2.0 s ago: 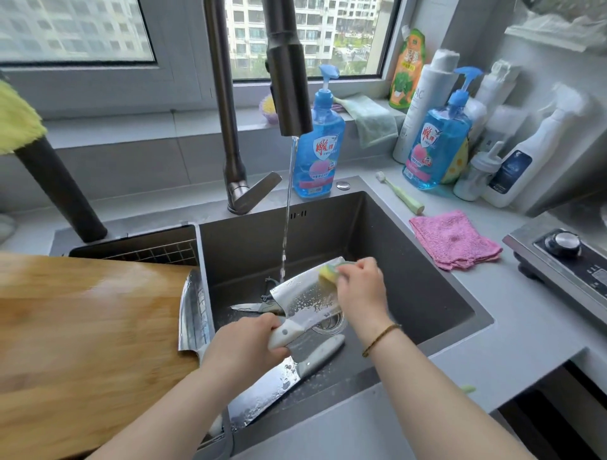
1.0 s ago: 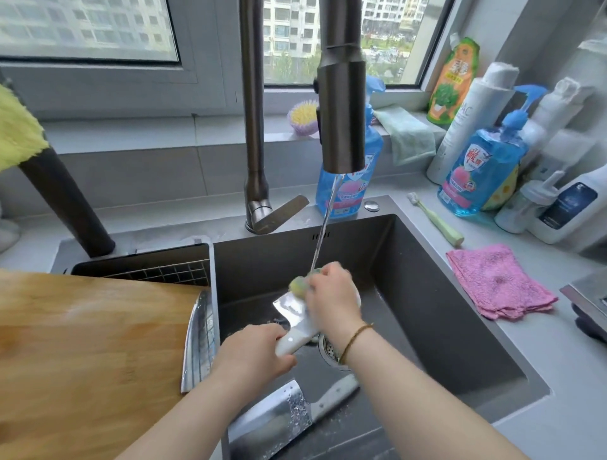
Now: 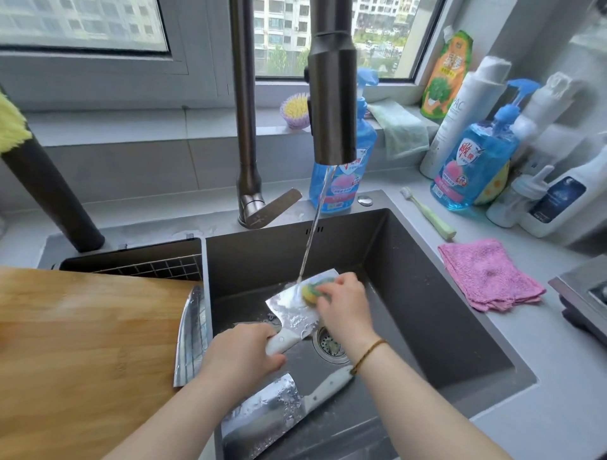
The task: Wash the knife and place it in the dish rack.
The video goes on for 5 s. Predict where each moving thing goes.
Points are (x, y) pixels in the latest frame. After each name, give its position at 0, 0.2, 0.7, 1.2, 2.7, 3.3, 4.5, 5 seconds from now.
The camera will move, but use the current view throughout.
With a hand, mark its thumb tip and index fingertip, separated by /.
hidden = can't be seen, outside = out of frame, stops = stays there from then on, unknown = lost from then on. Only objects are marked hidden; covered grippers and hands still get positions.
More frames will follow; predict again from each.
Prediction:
broad cleaver with white handle: (295, 312) (297, 311) (294, 303) (297, 297) (303, 306) (295, 299) (298, 321) (291, 300)
yellow and green sponge cloth: (312, 293) (315, 296) (303, 305) (305, 305) (317, 279) (329, 321) outside outside
left hand: (288, 342)/(281, 333) (292, 340)/(285, 323) (294, 334)/(281, 324) (288, 325)/(286, 332) (291, 327)/(289, 347) (277, 325)/(280, 348) (290, 363)/(289, 344) (274, 336)/(271, 317)
right hand: (321, 285)/(314, 276) (326, 290)/(317, 277) (310, 305)/(301, 300) (312, 304)/(306, 291) (335, 275)/(326, 267) (328, 306)/(320, 301) (377, 335)/(370, 346) (299, 285)/(294, 286)

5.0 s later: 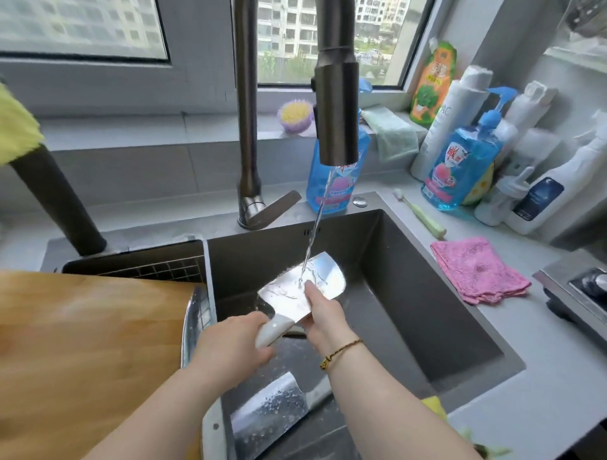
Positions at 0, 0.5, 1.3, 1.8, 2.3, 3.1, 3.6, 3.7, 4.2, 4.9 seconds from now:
broad cleaver with white handle: (293, 297) (281, 294) (278, 304) (286, 306) (296, 286) (315, 300) (304, 287) (309, 289) (307, 286) (237, 290)
left hand: (278, 332)/(274, 313) (262, 327)/(264, 313) (267, 336)/(267, 322) (274, 342)/(270, 326) (288, 338)/(277, 324) (277, 315)/(287, 267) (301, 331)/(319, 283) (294, 321)/(310, 275) (267, 315)/(271, 330) (255, 387)/(251, 394)
right hand: (300, 282)/(295, 284) (312, 268)/(302, 276) (290, 332)/(276, 294) (305, 328)/(288, 284) (275, 311)/(268, 330) (346, 325)/(343, 315) (336, 319)/(335, 308) (337, 317)/(335, 307) (320, 331)/(322, 332) (220, 332)/(211, 359)

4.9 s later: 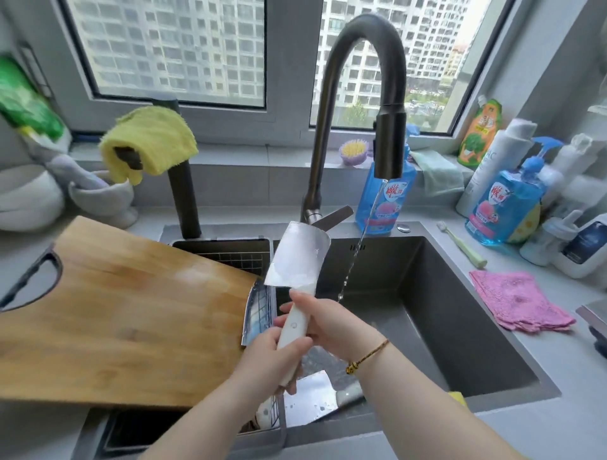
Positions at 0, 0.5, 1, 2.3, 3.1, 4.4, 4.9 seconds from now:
broad cleaver with white handle: (299, 270) (236, 310) (244, 310) stops
long cleaver with white handle: (316, 398) (316, 398) (316, 398) (315, 395) (350, 328) (363, 304) (340, 300)
yellow and green sponge cloth: (458, 400) (458, 400) (458, 400) (458, 400) (458, 400) (458, 439) (443, 421)
left hand: (308, 334)/(305, 338) (233, 354)/(212, 368) (244, 352)/(222, 368) (290, 307)/(280, 322) (297, 312)/(285, 288) (344, 324)/(346, 340) (324, 317)/(322, 341)
right hand: (287, 291)/(278, 310) (221, 330)/(222, 339) (234, 343)/(239, 347) (354, 380)/(341, 373) (391, 338)/(400, 332) (444, 412)/(476, 396) (433, 393)/(438, 381)

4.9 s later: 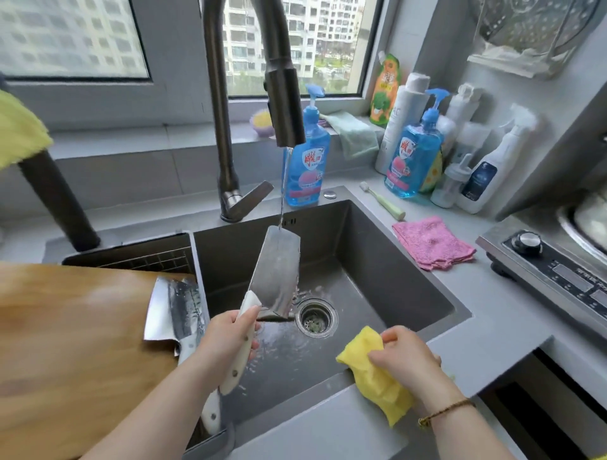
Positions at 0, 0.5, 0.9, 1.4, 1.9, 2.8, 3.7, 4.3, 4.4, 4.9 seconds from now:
long cleaver with white handle: (269, 283) (228, 288) (230, 284) (211, 288) (213, 285) (303, 306) (284, 298) (263, 267) (265, 274) (266, 276)
yellow and green sponge cloth: (377, 375) (224, 261) (227, 233) (200, 268) (217, 271) (330, 282) (278, 299) (269, 274) (276, 266) (274, 266)
left hand: (257, 303)/(258, 329) (225, 309)/(230, 331) (217, 309)/(221, 332) (203, 312)/(209, 335) (207, 315)/(209, 336) (297, 334)/(283, 338) (282, 332)/(265, 326) (268, 298)/(257, 292) (265, 298)/(254, 295) (264, 301)/(249, 311)
right hand: (371, 347)/(374, 335) (239, 292)/(232, 271) (230, 233)/(228, 228) (208, 263)/(210, 262) (221, 259)/(221, 258) (325, 269)/(325, 264) (281, 287)/(278, 289) (272, 274)/(269, 271) (279, 263)/(275, 260) (278, 261)/(273, 261)

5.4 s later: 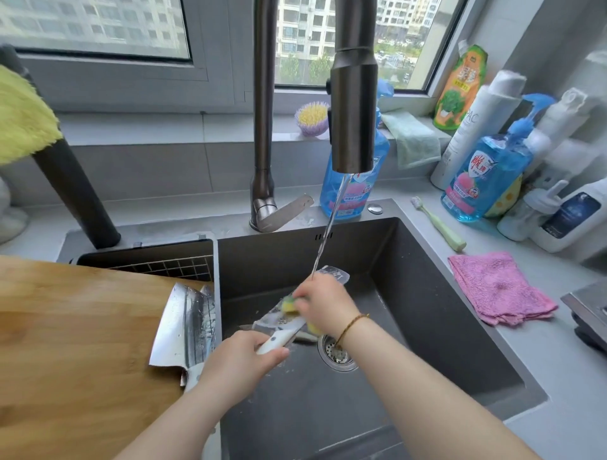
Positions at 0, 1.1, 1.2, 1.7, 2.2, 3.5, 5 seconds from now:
long cleaver with white handle: (288, 318) (292, 302) (297, 309) (311, 315) (305, 315) (305, 283) (309, 295)
yellow and green sponge cloth: (294, 308) (303, 317) (316, 296) (335, 283) (381, 402) hidden hidden
left hand: (287, 342)/(273, 353) (275, 338)/(283, 354) (274, 343)/(283, 357) (291, 348)/(296, 363) (281, 343)/(288, 362) (285, 342)/(293, 348) (266, 348)/(272, 344)
right hand: (296, 290)/(289, 287) (305, 292)/(303, 288) (318, 271)/(318, 268) (341, 259)/(341, 255) (383, 362)/(376, 357) (295, 275)/(316, 272) (308, 335)/(279, 291)

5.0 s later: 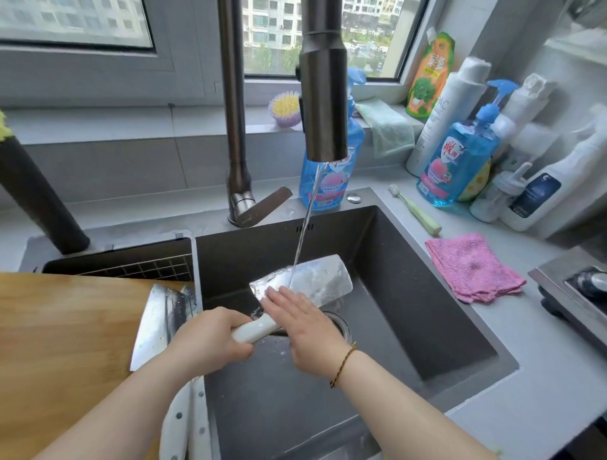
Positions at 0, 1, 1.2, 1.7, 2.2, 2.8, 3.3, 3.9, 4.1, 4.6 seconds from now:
long cleaver with white handle: (292, 287) (289, 298) (299, 297) (346, 292) (302, 278) (320, 277) (308, 276) (314, 287) (302, 280) (329, 275)
left hand: (252, 343)/(258, 338) (260, 353)/(260, 340) (273, 356)/(264, 342) (288, 323)/(293, 331) (301, 284)/(300, 286) (309, 321)/(305, 268) (310, 344)/(331, 304) (278, 298)/(279, 250) (309, 318)/(324, 305) (336, 365)/(336, 363)
right hand: (293, 326)/(262, 286) (345, 309)/(332, 264) (328, 301)/(354, 283) (313, 326)/(314, 338) (325, 318)/(333, 313) (349, 295)/(353, 285) (340, 296)/(343, 289) (345, 304)/(349, 300) (336, 311)/(346, 316) (301, 319)/(306, 333)

